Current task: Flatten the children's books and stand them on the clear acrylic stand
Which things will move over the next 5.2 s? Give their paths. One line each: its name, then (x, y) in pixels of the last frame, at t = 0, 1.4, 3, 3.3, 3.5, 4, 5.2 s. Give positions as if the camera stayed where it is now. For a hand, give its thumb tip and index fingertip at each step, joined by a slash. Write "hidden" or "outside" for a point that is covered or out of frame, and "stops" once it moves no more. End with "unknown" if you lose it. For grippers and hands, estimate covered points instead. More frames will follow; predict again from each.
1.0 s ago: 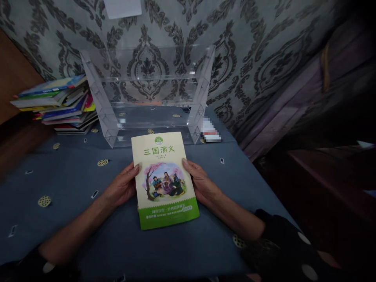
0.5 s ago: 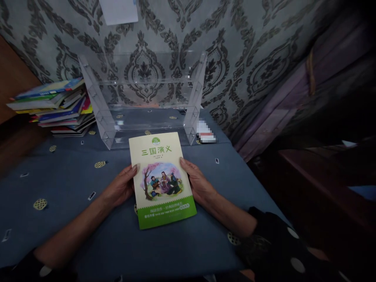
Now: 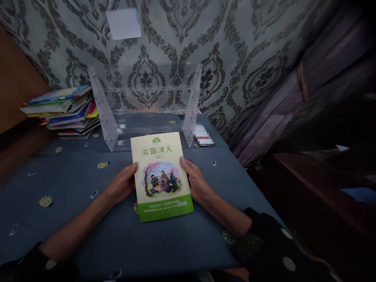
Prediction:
cream and green children's book: (161, 175) (166, 163) (146, 157) (164, 199) (172, 207) (172, 207) (168, 200)
left hand: (139, 164)/(149, 163) (137, 141)/(152, 139) unknown
right hand: (179, 158)/(171, 159) (192, 151)/(179, 151) (191, 170)/(180, 162) (189, 183)/(180, 176) (190, 192)/(175, 187) (148, 186)/(150, 164) (198, 255)/(187, 226)

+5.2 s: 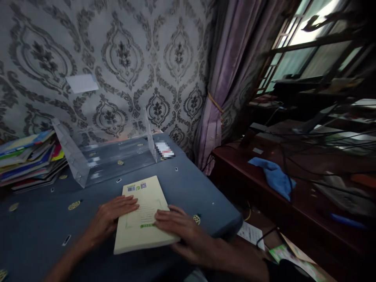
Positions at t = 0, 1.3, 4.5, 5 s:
cream and green children's book: (142, 211) (139, 169) (124, 97) (124, 97)
left hand: (128, 217)/(139, 206) (121, 162)/(124, 153) unknown
right hand: (168, 245)/(154, 223) (152, 162)/(148, 154) (138, 90)/(135, 100) (142, 91)/(139, 101)

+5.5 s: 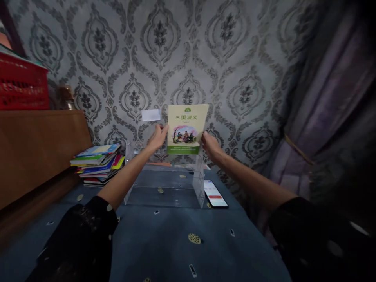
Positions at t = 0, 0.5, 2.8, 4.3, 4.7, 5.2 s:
blue fairy tale book: (99, 150) (99, 150) (88, 221) (177, 278) stops
left hand: (168, 125)/(165, 128) (167, 127)/(167, 130) (81, 200)/(78, 197) (159, 230)/(160, 216) (147, 233)/(150, 223) (157, 231)/(160, 221)
right hand: (203, 130)/(196, 135) (202, 130)/(197, 135) (199, 223)/(193, 226) (189, 232)/(184, 226) stops

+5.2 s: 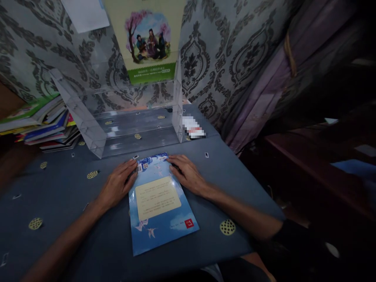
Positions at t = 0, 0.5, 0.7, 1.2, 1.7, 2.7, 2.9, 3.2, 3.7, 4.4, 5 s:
left hand: (137, 174)/(140, 164) (156, 170)/(160, 158) (163, 166)/(168, 156) (165, 166)/(170, 156) (165, 167)/(172, 159) (168, 174)/(174, 164) (169, 178)/(176, 167) (170, 183)/(176, 171) (176, 201)/(182, 185) (186, 243)/(194, 220) (190, 261)/(194, 233)
right hand: (170, 167)/(164, 161) (170, 167)/(164, 160) (170, 167)/(164, 160) (174, 163)/(167, 155) (175, 160)/(169, 154) (177, 164)/(170, 159) (178, 167)/(171, 162) (181, 172)/(172, 167) (187, 186)/(177, 180) (207, 229)/(191, 212) (205, 249)/(189, 230)

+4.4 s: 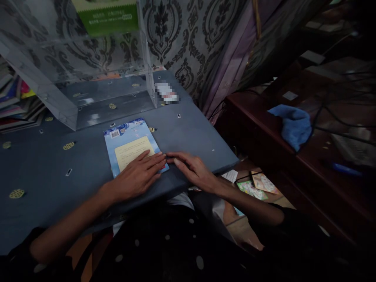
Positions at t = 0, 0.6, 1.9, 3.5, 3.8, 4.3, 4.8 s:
blue fairy tale book: (133, 152) (133, 152) (133, 152) (142, 178) (139, 152) (135, 141) (134, 145)
left hand: (160, 176)/(167, 162) (163, 186)/(167, 170) (119, 211)/(128, 192) (107, 202)/(98, 173) (103, 146)/(85, 122) (110, 131)/(110, 122) (113, 139)/(115, 133)
right hand: (174, 161)/(163, 155) (172, 175)/(161, 164) (116, 175)/(102, 167) (168, 157)/(154, 149) (169, 151)/(159, 144) (154, 144)/(152, 136) (150, 135)/(145, 129)

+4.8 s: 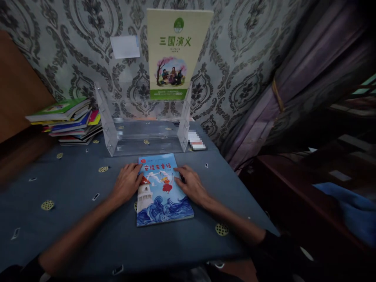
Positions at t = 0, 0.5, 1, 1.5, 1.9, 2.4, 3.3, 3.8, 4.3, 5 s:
left hand: (141, 172)/(143, 167) (141, 167)/(144, 162) (149, 164)/(154, 160) (164, 161)/(175, 157) (164, 161)/(175, 157) (166, 163)/(176, 160) (168, 173)/(180, 171) (171, 187)/(186, 185) (176, 204)/(190, 203) (170, 230)/(187, 218)
right hand: (176, 178)/(172, 170) (173, 166)/(169, 160) (176, 162)/(170, 154) (177, 161)/(174, 150) (178, 161)/(175, 150) (180, 162)/(176, 152) (184, 172)/(179, 161) (189, 184)/(182, 172) (195, 202)/(187, 188) (198, 223)/(187, 206)

